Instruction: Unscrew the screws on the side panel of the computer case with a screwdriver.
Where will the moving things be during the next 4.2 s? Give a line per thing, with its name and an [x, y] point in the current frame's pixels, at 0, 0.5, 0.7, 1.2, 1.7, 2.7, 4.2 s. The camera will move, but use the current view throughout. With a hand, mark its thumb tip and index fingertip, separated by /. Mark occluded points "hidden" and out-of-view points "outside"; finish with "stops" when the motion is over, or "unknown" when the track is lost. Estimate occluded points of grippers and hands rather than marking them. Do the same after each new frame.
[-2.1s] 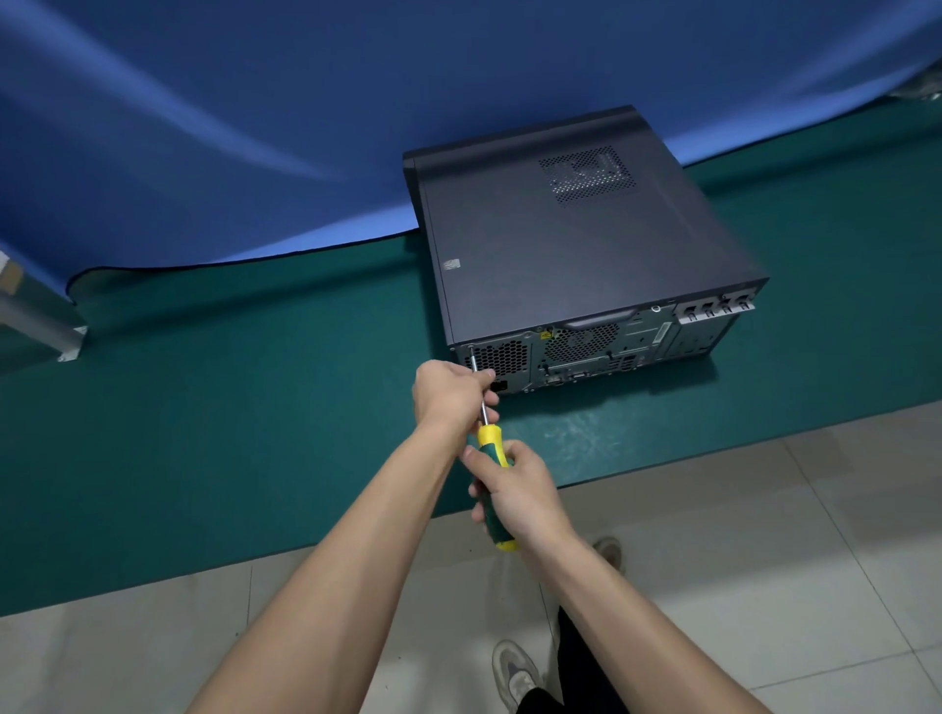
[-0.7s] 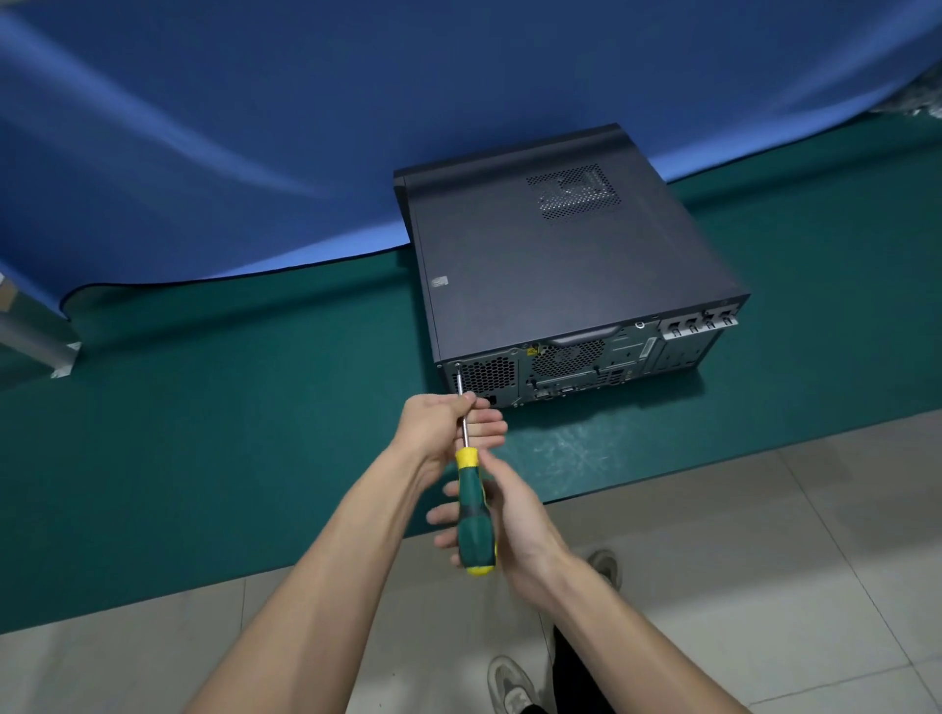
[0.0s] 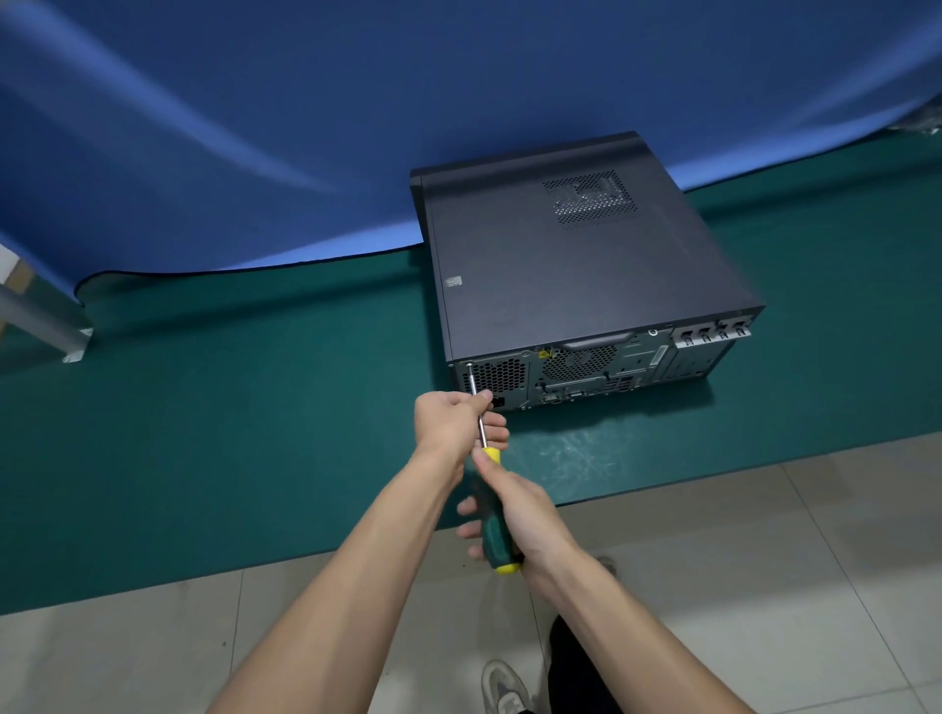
green and yellow screwdriver: [490, 468] [482, 468] [480, 464] [485, 463] [493, 465] [497, 465] [777, 196]
small silver screw: [469, 368] [471, 367] [470, 366] [471, 368] [470, 366] [470, 370] [722, 233]
left hand: [488, 395]/[490, 412] [483, 389]/[492, 407] [479, 383]/[492, 401] [481, 386]/[485, 400] [488, 389]/[491, 405] [479, 370]/[484, 372] [747, 209]/[742, 211]
right hand: [466, 455]/[464, 491] [474, 445]/[454, 491] [469, 457]/[476, 485] [464, 451]/[471, 486] [470, 447]/[472, 481] [469, 470]/[505, 489] [743, 218]/[747, 220]

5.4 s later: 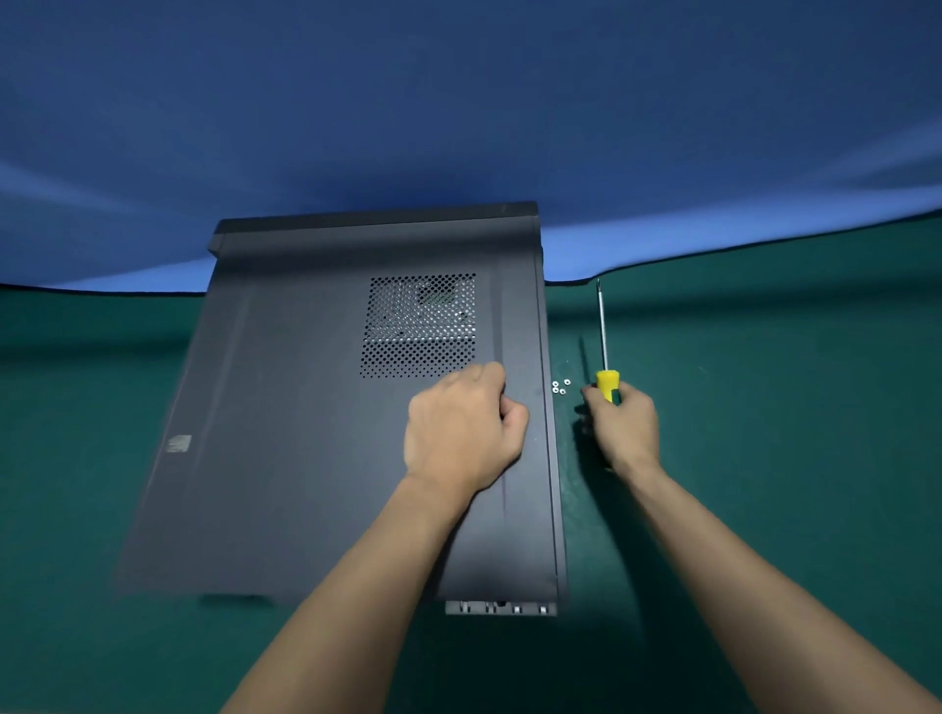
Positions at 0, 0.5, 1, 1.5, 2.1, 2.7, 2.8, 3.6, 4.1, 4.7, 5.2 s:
green and yellow screwdriver: [608, 381] [509, 563] outside outside [228, 708] [225, 705] [225, 704] [205, 708] [207, 703] [209, 710] [192, 711]
small silver screw: hidden hidden hidden [250, 557] [250, 557] [250, 557] [250, 557] [250, 557] [249, 559] [239, 568] [233, 573]
left hand: [494, 400]/[484, 408] [430, 486]/[456, 476] [108, 676]/[163, 675] [212, 648]/[232, 632] [224, 605]/[235, 585] [230, 596]/[241, 585] [232, 594]/[244, 581] [225, 590]/[248, 579] [233, 630]/[220, 644] [224, 629]/[233, 643] [219, 624]/[237, 639]
right hand: [587, 392]/[585, 407] [505, 567]/[487, 597] outside outside [226, 709]/outside [229, 703]/outside [230, 701]/outside [206, 697]/outside [184, 695]/outside outside outside

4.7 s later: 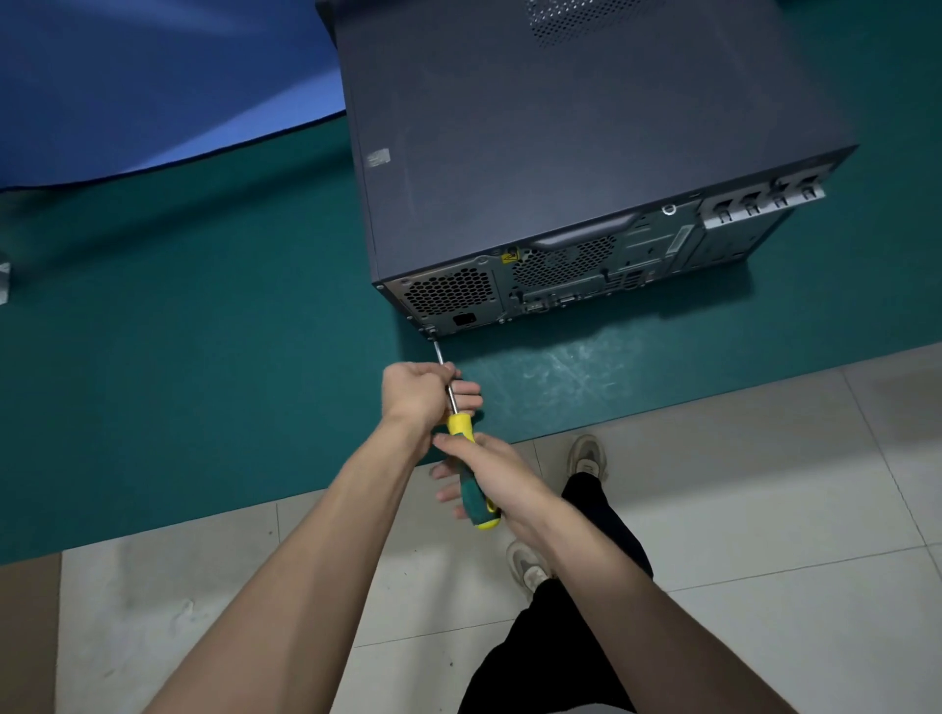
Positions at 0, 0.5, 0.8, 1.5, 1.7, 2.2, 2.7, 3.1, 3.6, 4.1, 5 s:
green and yellow screwdriver: [462, 430] [448, 433] [450, 433] [440, 433] [436, 434] [451, 435] [467, 426] [500, 429] [570, 292] [764, 2] [791, 56]
small silver screw: [433, 334] [432, 334] [434, 335] [432, 335] [431, 335] [433, 338] [435, 335] [438, 335] [499, 304] [640, 93] [756, 85]
left hand: [446, 371]/[460, 379] [439, 370]/[459, 382] [444, 373]/[452, 382] [445, 365]/[451, 381] [440, 369]/[446, 387] [445, 366]/[466, 378] [437, 333]/[438, 340] [441, 339]/[445, 341] [487, 315]/[484, 318] [650, 61]/[633, 54] [671, 85]/[687, 96]
right hand: [431, 436]/[436, 451] [425, 458]/[414, 474] [410, 474]/[421, 470] [409, 470]/[433, 467] [415, 461]/[409, 464] [429, 448]/[418, 459] [464, 431]/[478, 462] [494, 435]/[508, 459] [508, 294]/[515, 328] [647, 63]/[652, 103] [754, 80]/[773, 87]

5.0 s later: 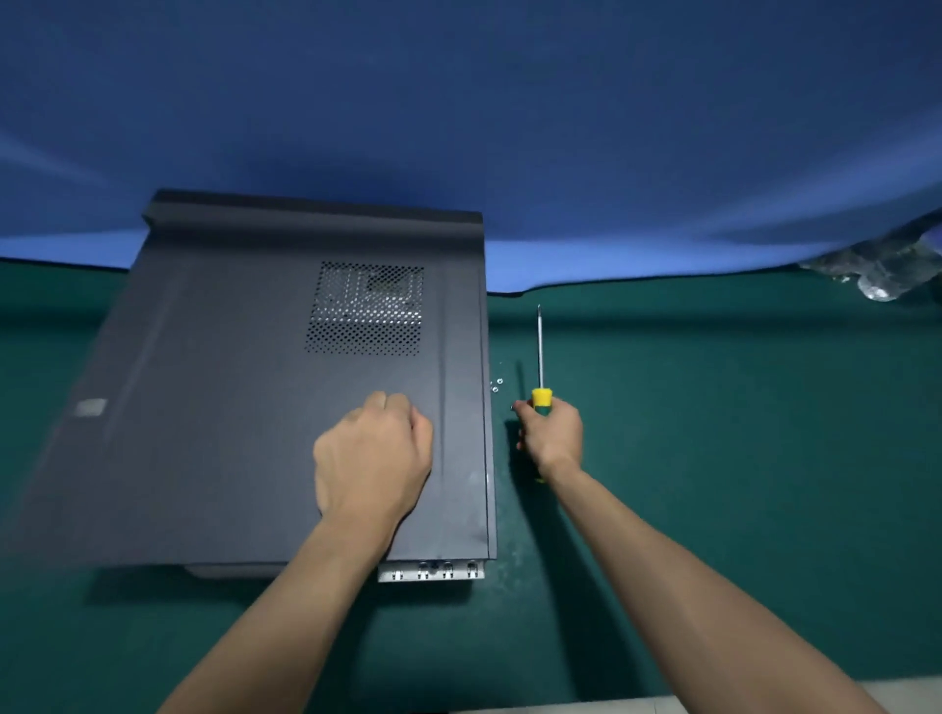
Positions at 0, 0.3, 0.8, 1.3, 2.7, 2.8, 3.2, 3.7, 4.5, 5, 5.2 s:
green and yellow screwdriver: [542, 397] [534, 375] [566, 388] [438, 534] [195, 707] [199, 704] [197, 704] [199, 695] [169, 705] [166, 710] [174, 706]
small silver screw: [515, 408] [510, 400] [502, 388] hidden hidden hidden hidden hidden hidden hidden hidden
left hand: [400, 424]/[396, 450] [403, 425]/[398, 446] [403, 420]/[398, 445] [342, 479]/[368, 482] [211, 612]/[216, 591] [214, 609]/[217, 588] [214, 606]/[220, 589] [216, 601]/[204, 626] [208, 616]/[215, 637] [203, 624]/[209, 652] [212, 642]/[195, 671]
right hand: [517, 402]/[524, 418] [515, 377]/[520, 393] [545, 396]/[543, 403] [411, 521]/[399, 558] [188, 697]/outside [192, 694]/outside [194, 690]/outside [179, 686]/outside outside outside outside

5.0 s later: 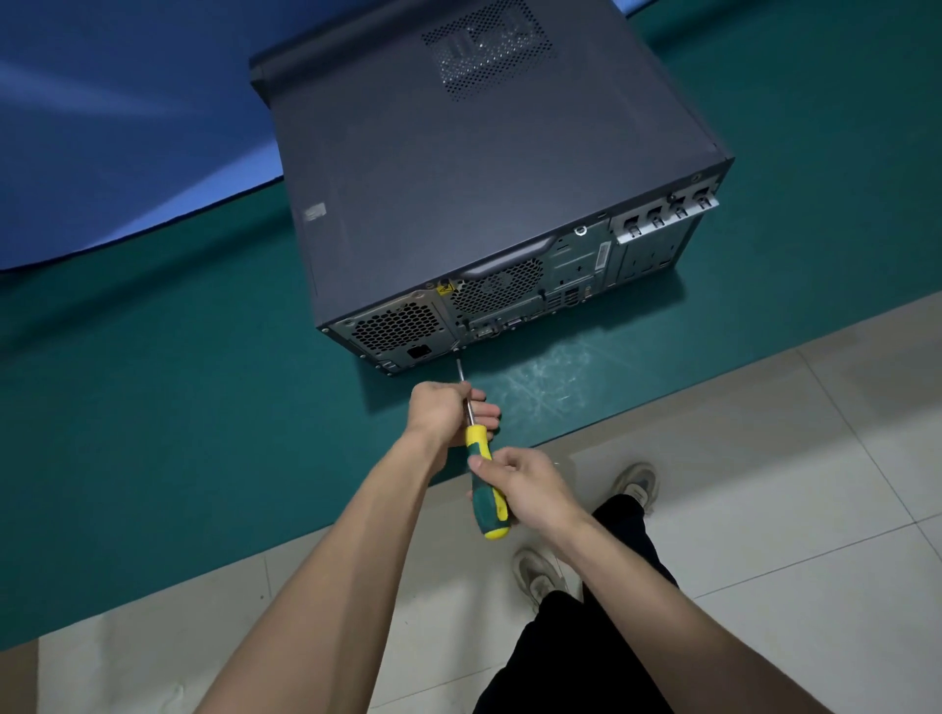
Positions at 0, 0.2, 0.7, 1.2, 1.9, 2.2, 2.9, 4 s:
green and yellow screwdriver: [477, 440] [482, 437] [487, 440] [479, 440] [487, 436] [489, 436] [552, 356] [796, 16]
small silver screw: [458, 352] [458, 352] [458, 352] [458, 353] [460, 358] [465, 350] hidden [755, 25]
left hand: [468, 386]/[484, 401] [482, 397]/[483, 412] [479, 398]/[485, 409] [472, 392]/[497, 402] [457, 366]/[459, 370] [469, 347]/[457, 357] [458, 360]/[478, 371] [628, 43]/[620, 72]
right hand: [466, 455]/[482, 472] [454, 458]/[481, 467] [474, 448]/[467, 470] [476, 452]/[468, 474] [464, 450]/[497, 465] [482, 451]/[495, 464] [517, 371]/[558, 385] [752, 37]/[761, 33]

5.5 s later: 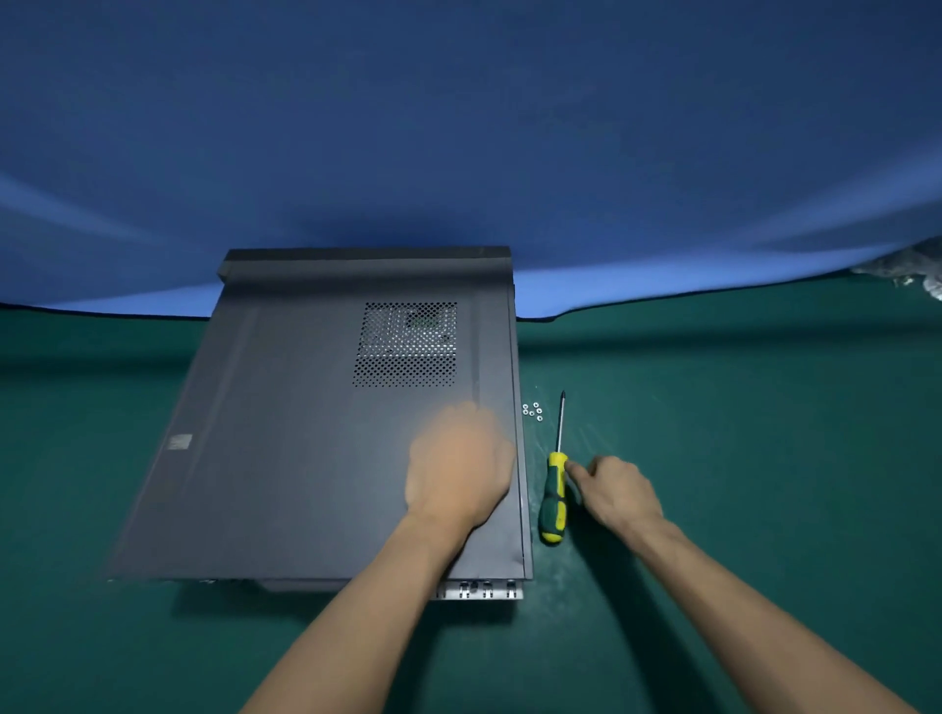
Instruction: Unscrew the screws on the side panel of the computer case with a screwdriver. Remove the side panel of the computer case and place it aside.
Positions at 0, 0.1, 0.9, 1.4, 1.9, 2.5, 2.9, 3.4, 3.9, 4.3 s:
dark gray computer side panel: [346, 415] [346, 415] [347, 415] [351, 415] [334, 422] [354, 422] [412, 408] [602, 437] [649, 461] [727, 479]
left hand: [491, 430]/[481, 445] [493, 427]/[483, 445] [238, 544]/[281, 605] [271, 528]/[293, 571] [221, 550]/[273, 589] [174, 519]/[178, 512] [227, 514]/[213, 510] [508, 447]/[522, 458] [580, 442]/[592, 451] [532, 393]/[528, 415]
right hand: [568, 456]/[586, 486] [578, 467]/[592, 493] [304, 574]/[305, 584] [306, 556]/[307, 580] [284, 573]/[274, 605] [325, 563]/[331, 649] [299, 410]/[395, 459] [507, 303]/[547, 246] [568, 350]/[586, 330] [591, 450]/[596, 428]

